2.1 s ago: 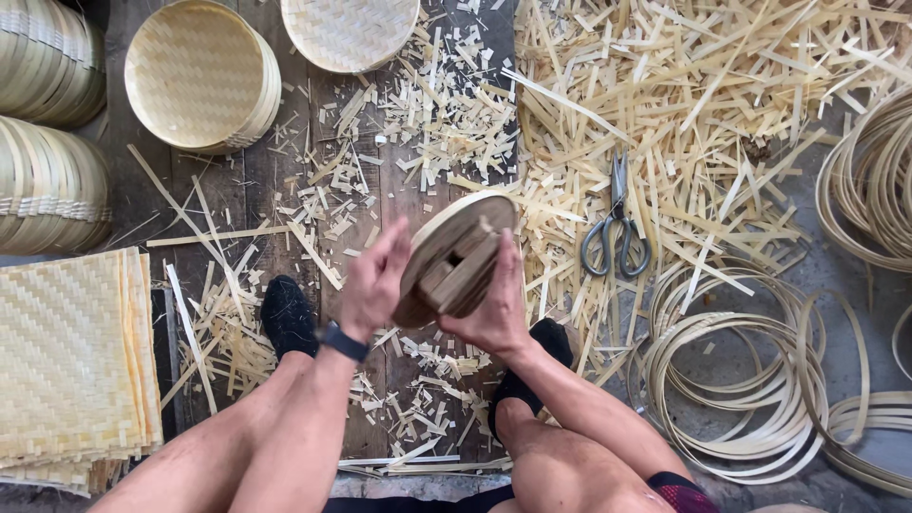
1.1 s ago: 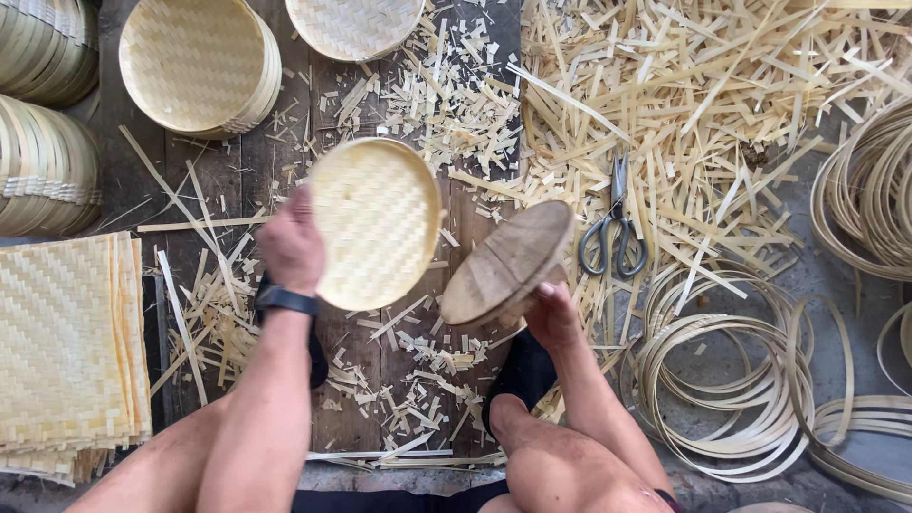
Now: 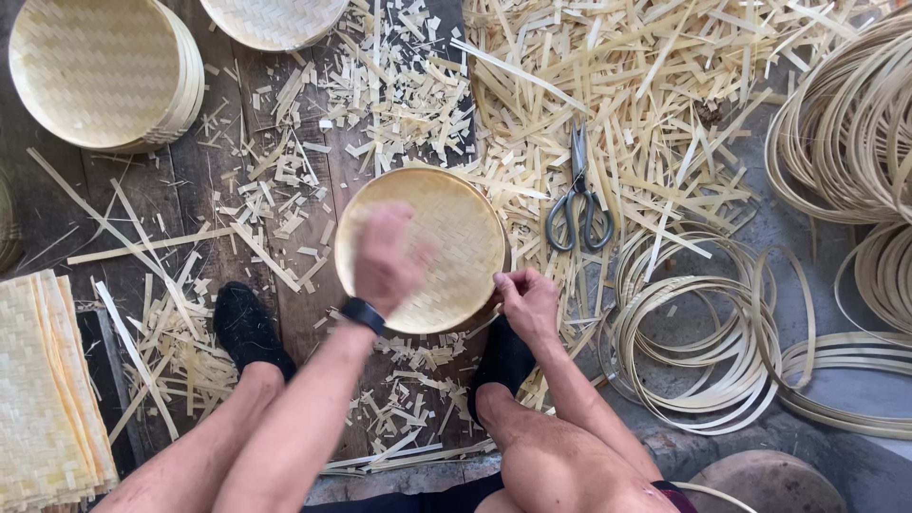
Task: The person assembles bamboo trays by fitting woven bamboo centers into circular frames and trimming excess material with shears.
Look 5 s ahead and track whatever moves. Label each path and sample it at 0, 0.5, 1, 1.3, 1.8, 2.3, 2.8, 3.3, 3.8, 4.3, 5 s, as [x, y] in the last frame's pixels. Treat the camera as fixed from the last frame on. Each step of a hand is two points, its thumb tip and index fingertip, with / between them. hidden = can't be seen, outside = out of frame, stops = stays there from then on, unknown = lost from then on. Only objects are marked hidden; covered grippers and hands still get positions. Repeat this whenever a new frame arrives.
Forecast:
round woven bamboo tray: [422, 249] [380, 193] [39, 29] [60, 40] [63, 40] [67, 60] stops
square woven bamboo mat: [26, 396] [26, 396] [26, 396] [26, 396] [26, 396] outside outside outside outside [401, 253] [390, 236]
left hand: [424, 243]/[407, 218] [360, 275]/[372, 256] [140, 120]/[142, 106] [149, 124]/[153, 111] [141, 137]/[112, 103] [99, 371]/[22, 373] [61, 399]/[2, 408] [87, 400]/[31, 385] outside [381, 360]/[395, 327] [319, 265]/[311, 260]
right hand: [495, 275]/[498, 280] [516, 314]/[522, 299] [523, 342]/[525, 329] [526, 338]/[529, 327] [524, 329]/[526, 321] [460, 309]/[458, 332] [463, 320]/[456, 323] [469, 315]/[461, 316] [468, 312]/[459, 312] [486, 258]/[477, 255] [469, 246]/[479, 238]

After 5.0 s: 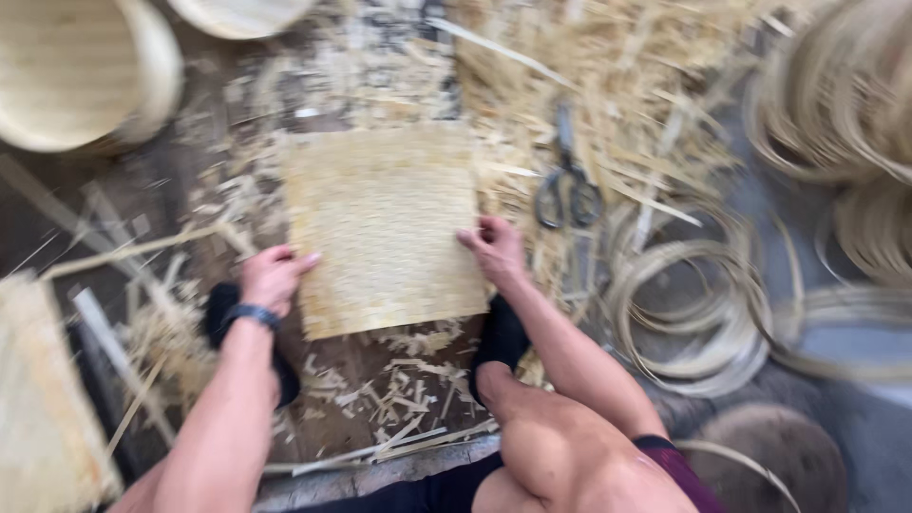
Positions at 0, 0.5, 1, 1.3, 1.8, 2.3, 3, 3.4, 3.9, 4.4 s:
thin bamboo hoop: hidden [704, 323] [611, 176] [461, 183] [407, 250] [378, 217] [391, 285] [382, 224] [361, 197] [399, 211]
left hand: [316, 259]/[307, 255] [301, 250]/[275, 237] [366, 209]/[379, 196] [294, 203]/[342, 224] [252, 229]/[277, 268] [361, 298]/[375, 298] [291, 201]/[294, 229] [234, 193]/[270, 222] [235, 210]/[261, 229] [326, 226]/[318, 213]
right hand: [463, 232]/[472, 224] [737, 313]/[772, 316] [732, 277]/[713, 270] [604, 232]/[586, 220] [510, 144]/[527, 185] [497, 159]/[463, 162] [470, 191]/[485, 234] [503, 172]/[483, 208] [483, 183]/[466, 207] [474, 201]/[481, 189]

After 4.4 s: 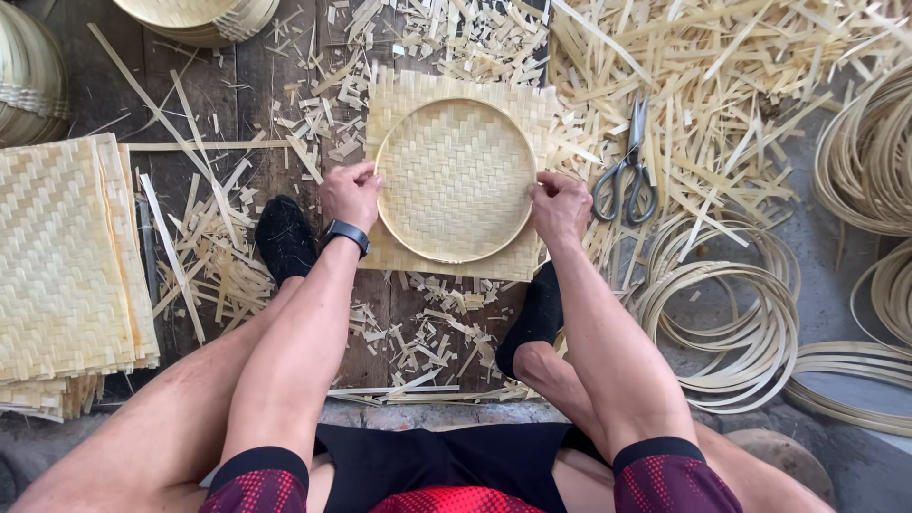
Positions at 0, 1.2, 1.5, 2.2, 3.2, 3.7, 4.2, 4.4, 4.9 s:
square woven bamboo mat: [456, 174] [456, 174] [456, 174] [461, 171] [458, 191] [450, 196] [453, 210] stops
thin bamboo hoop: [455, 180] [452, 184] [453, 183] [462, 189] [458, 197] [450, 201] [452, 213] stops
left hand: [376, 179]/[370, 164] [377, 186]/[368, 179] [379, 187]/[373, 180] [458, 118]/[452, 100] [465, 105]/[458, 114] [468, 103]/[457, 122] [460, 108]/[448, 110] [418, 118]/[404, 137] [381, 120]/[385, 152]
right hand: [533, 184]/[541, 173] [529, 189]/[538, 183] [529, 190]/[538, 185] [439, 266]/[429, 195] [463, 130]/[478, 115] [517, 115]/[513, 140] [483, 110]/[490, 125] [439, 118]/[456, 143] [496, 104]/[500, 93]

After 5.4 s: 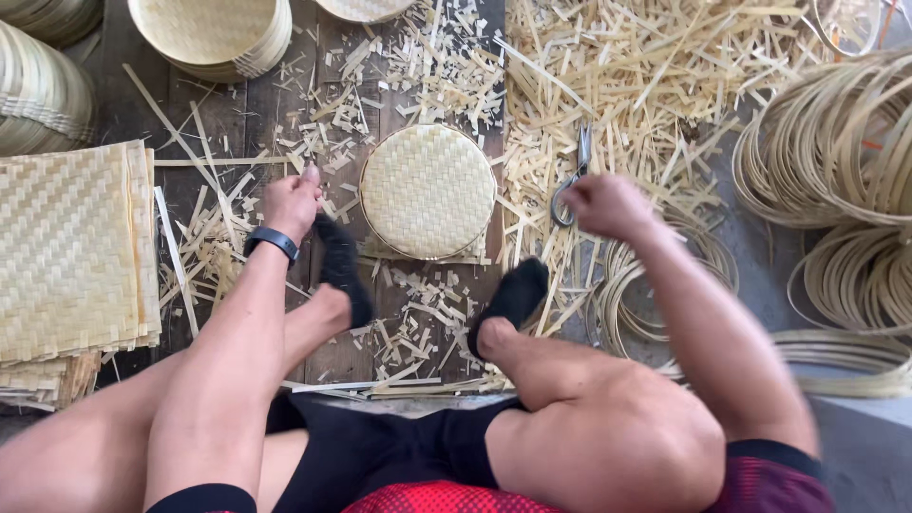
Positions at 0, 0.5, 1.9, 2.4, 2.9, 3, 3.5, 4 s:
square woven bamboo mat: [428, 191] [419, 204] [453, 134] [464, 141] [476, 151] [479, 152] [454, 269] [433, 266]
thin bamboo hoop: [428, 192] [421, 204] [438, 198] [436, 199] [444, 201] stops
metal shears: [579, 171] [579, 171] [578, 216] [512, 199] [513, 188] [520, 194] [531, 188] [520, 191]
left hand: [315, 171]/[320, 193] [325, 181]/[336, 185] [464, 227]/[457, 162] [487, 216]/[432, 159] [484, 224]/[451, 167] [481, 230]/[456, 168] [471, 246]/[466, 180] [469, 232]/[423, 157]
right hand: [564, 198]/[570, 202] [486, 206]/[489, 216] [558, 240]/[571, 244] [512, 224]/[535, 214] [521, 206]/[540, 198] [531, 207]/[545, 206] [535, 200]/[552, 199] [532, 205]/[546, 196]

